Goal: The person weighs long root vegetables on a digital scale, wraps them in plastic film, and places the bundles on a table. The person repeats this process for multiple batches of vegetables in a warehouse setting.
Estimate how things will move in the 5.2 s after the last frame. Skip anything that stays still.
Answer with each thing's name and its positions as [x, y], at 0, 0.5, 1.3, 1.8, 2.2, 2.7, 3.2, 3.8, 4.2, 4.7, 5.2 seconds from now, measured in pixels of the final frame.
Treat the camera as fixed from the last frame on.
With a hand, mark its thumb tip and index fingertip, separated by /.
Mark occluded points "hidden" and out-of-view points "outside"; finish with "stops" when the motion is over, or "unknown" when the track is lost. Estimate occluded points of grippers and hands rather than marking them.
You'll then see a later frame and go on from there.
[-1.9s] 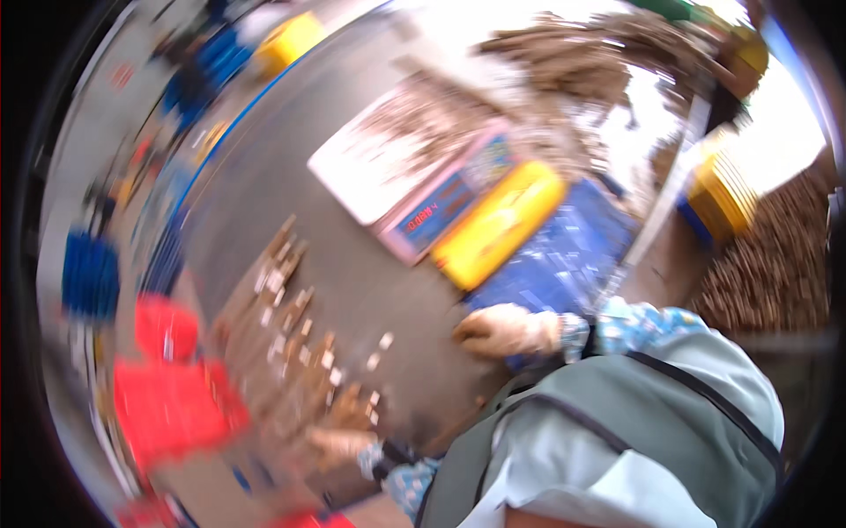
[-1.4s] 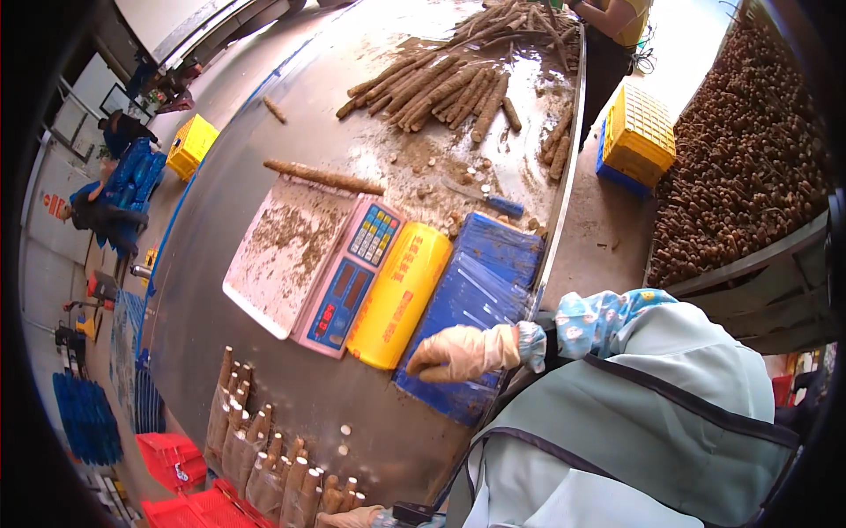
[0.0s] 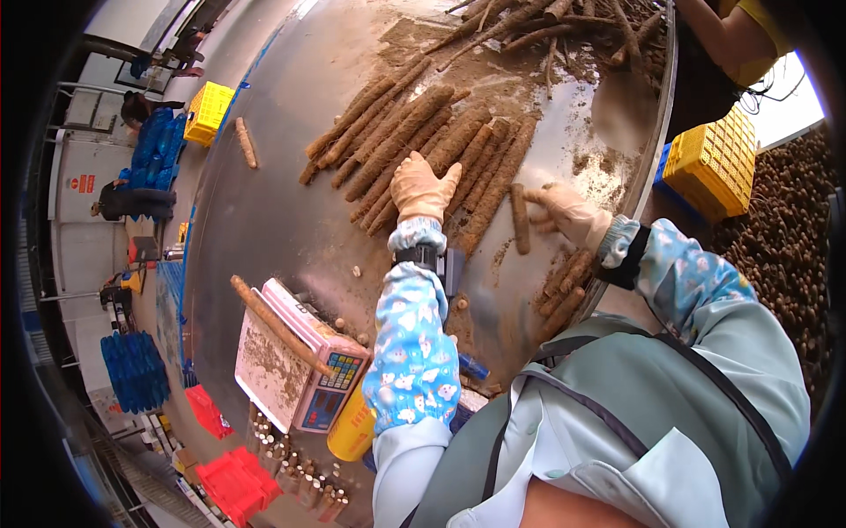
bundle of long brown yams: [481, 172] [486, 183] [393, 290] [262, 401] [269, 356] stops
short stubby brown yam: [520, 218] [517, 222] hidden hidden [290, 347] [296, 351] [310, 385] [372, 399] [417, 387] [419, 397] [408, 400]
thin brown yam: hidden hidden [367, 293] [247, 412] [257, 370] [256, 378] stops
left hand: [459, 169]/[411, 155] [471, 193]/[452, 188] [376, 293]/[401, 270] [243, 415]/[249, 390] [256, 377]/[251, 366] [265, 395]/[261, 385] [275, 427]/[270, 416] [277, 436]/[273, 423] [287, 447]/[284, 431] [306, 454]/[303, 438] [315, 447]/[309, 432]
right hand: [521, 198]/[532, 195] [504, 183]/[516, 187] [397, 275]/[390, 262] [254, 396]/[251, 377] [259, 345]/[263, 324] [258, 339]/[250, 316] [277, 375]/[268, 347] [349, 378]/[347, 346] [399, 364]/[398, 336] [397, 383]/[397, 357] [397, 401]/[389, 374]

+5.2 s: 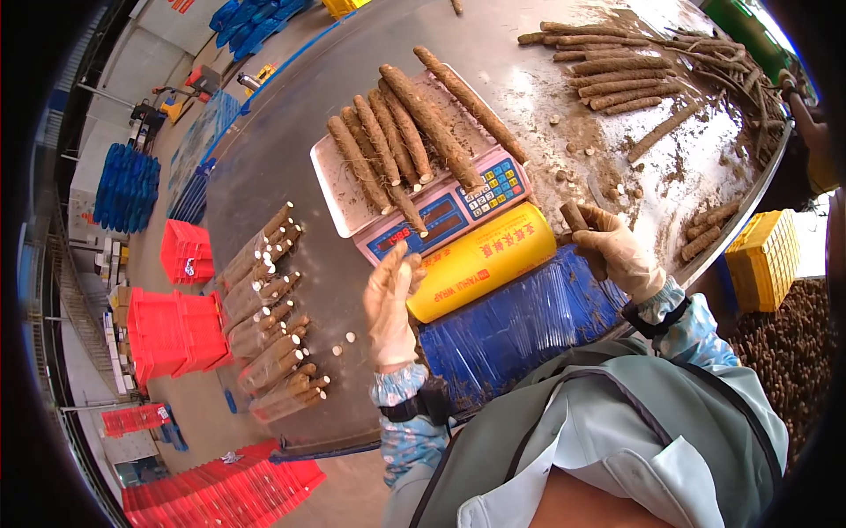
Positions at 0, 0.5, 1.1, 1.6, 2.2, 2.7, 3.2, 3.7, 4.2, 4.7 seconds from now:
bundle of long brown yams: [394, 139] [394, 139] [394, 139] [394, 139] [394, 139] [394, 139] [410, 134] [411, 163] [522, 324] [503, 330]
long slender brown yam: [472, 102] [472, 102] [472, 102] [472, 102] [472, 102] [473, 102] [451, 107] [450, 162] hidden hidden
short stubby brown yam: [586, 240] [448, 151] [376, 140] [376, 140] [376, 140] [376, 140] [391, 127] [392, 154] [501, 323] hidden
thin brown yam: [377, 140] [375, 138] [412, 204] [635, 210] [670, 152] [673, 144] [676, 131] stops
left hand: [405, 262]/[400, 242] [379, 137]/[357, 135] [440, 262]/[433, 240] [562, 296]/[560, 271] [489, 301]/[483, 276] [334, 154]/[340, 178] [367, 117]/[375, 137] [378, 132]/[395, 126] [528, 314]/[550, 289] [522, 356]/[500, 265]
right hand: [576, 234]/[566, 210] [434, 152]/[440, 133] [420, 214]/[412, 174] [633, 191]/[623, 192] [687, 146]/[683, 135] [463, 93]/[472, 86] [420, 85]/[418, 88] [403, 115]/[390, 130] [525, 338]/[540, 296] [536, 323]/[499, 319]

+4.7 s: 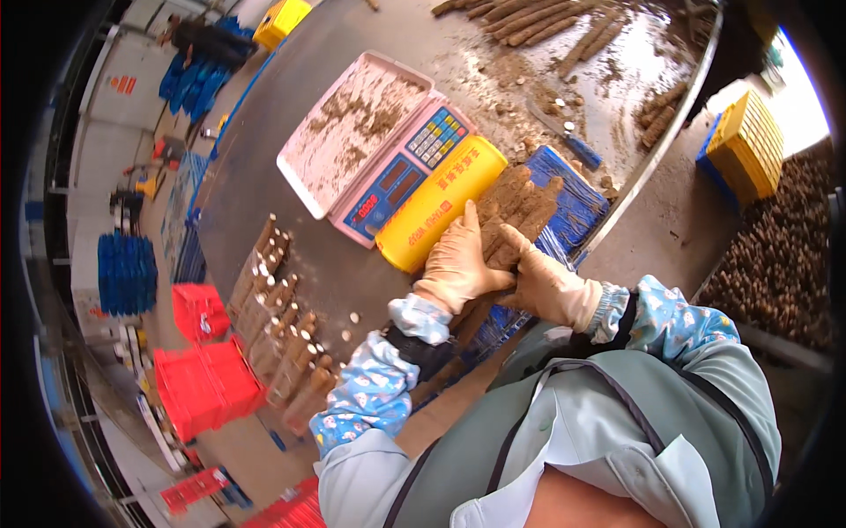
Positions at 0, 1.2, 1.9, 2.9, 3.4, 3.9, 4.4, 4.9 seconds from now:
bundle of long brown yams: [486, 257] [498, 231] [493, 257] [496, 246] [492, 252] [494, 244] [492, 243] [489, 251]
pale pink scale tray: [354, 132] [335, 109] outside [350, 80] [349, 133] [356, 129] stops
short thick brown yam: hidden hidden hidden [595, 25] [595, 25] [595, 25] [598, 37] [581, 40]
left hand: [515, 278]/[465, 199] [512, 270]/[468, 208] [501, 287]/[460, 235] [510, 277]/[466, 214] stops
right hand: [508, 232]/[478, 245] [401, 47]/[394, 60] outside [415, 44]/[406, 47] [395, 81]/[388, 83] [447, 67]/[450, 81] [587, 50]/[594, 49] [568, 30]/[568, 35]

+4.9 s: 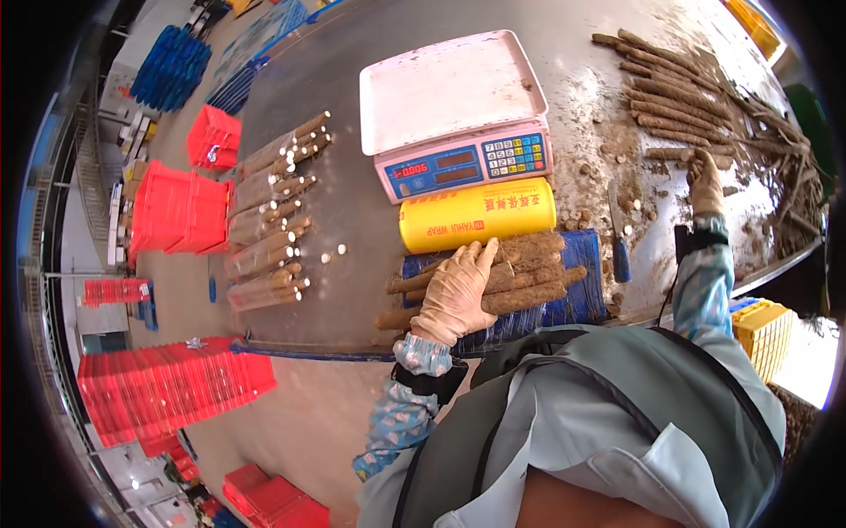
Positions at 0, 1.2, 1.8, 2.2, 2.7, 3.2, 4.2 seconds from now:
short thick brown yam: [697, 169] [503, 180] [502, 174] [482, 42] [474, 56] [481, 79] [481, 79]
left hand: [491, 313]/[488, 242] [489, 313]/[487, 240] [489, 313]/[488, 241] [489, 315]/[488, 241] [492, 310]/[490, 239] [496, 307]/[493, 229] [501, 285]/[505, 254]
right hand: [693, 146]/[690, 149] [539, 184]/[516, 151] [538, 184]/[517, 154] [507, 86]/[498, 59] [480, 89]/[473, 70] [547, 345]/[575, 334] [485, 301]/[468, 275]

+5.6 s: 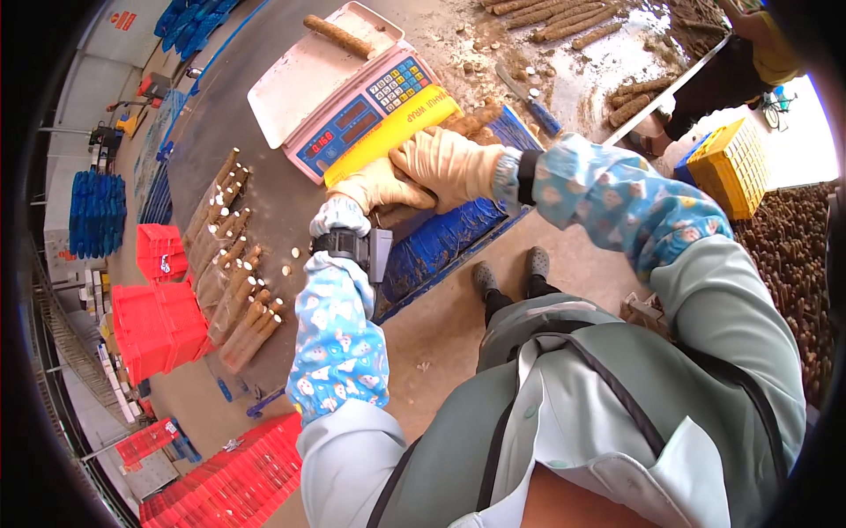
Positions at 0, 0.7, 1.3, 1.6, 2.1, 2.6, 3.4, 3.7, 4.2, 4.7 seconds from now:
bundle of long brown yams: [420, 178] [431, 209] [447, 220] [430, 201] [413, 205] [424, 200] [418, 211] [422, 211] [427, 228] [424, 215]
left hand: [428, 205]/[419, 168] [450, 236]/[408, 176] [446, 248]/[439, 205] [434, 231]/[400, 184] [419, 223]/[417, 168] [439, 233]/[397, 169] [429, 247]/[412, 188] [442, 240]/[405, 190] [431, 236]/[432, 199] [433, 249]/[406, 187]
right hand: [434, 201]/[398, 162] [454, 231]/[428, 216] [468, 242]/[437, 210] [451, 229]/[434, 205] [448, 226]/[408, 167] [436, 227]/[405, 209] [448, 235]/[416, 199] [441, 241]/[421, 224] [459, 229]/[412, 180] [451, 238]/[411, 210]

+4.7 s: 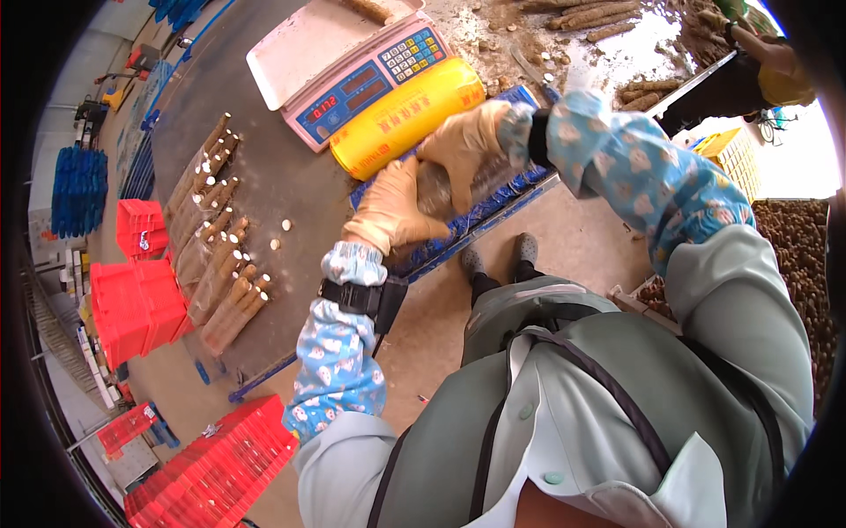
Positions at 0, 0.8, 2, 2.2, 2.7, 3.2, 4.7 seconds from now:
bundle of long brown yams: [436, 185] [425, 200] [497, 285] [497, 275] [576, 235] [688, 119] [217, 247]
left hand: [442, 222]/[418, 154] [442, 186]/[427, 155] [497, 328]/[481, 253] [496, 315]/[480, 243] [555, 276]/[552, 216] [660, 138]/[637, 94] [196, 315]/[175, 306]
right hand: [466, 210]/[422, 178] [457, 214]/[425, 179] [505, 280]/[499, 251] [498, 249]/[495, 236] [650, 209]/[652, 197] [702, 214]/[670, 125] [498, 126]/[479, 127]

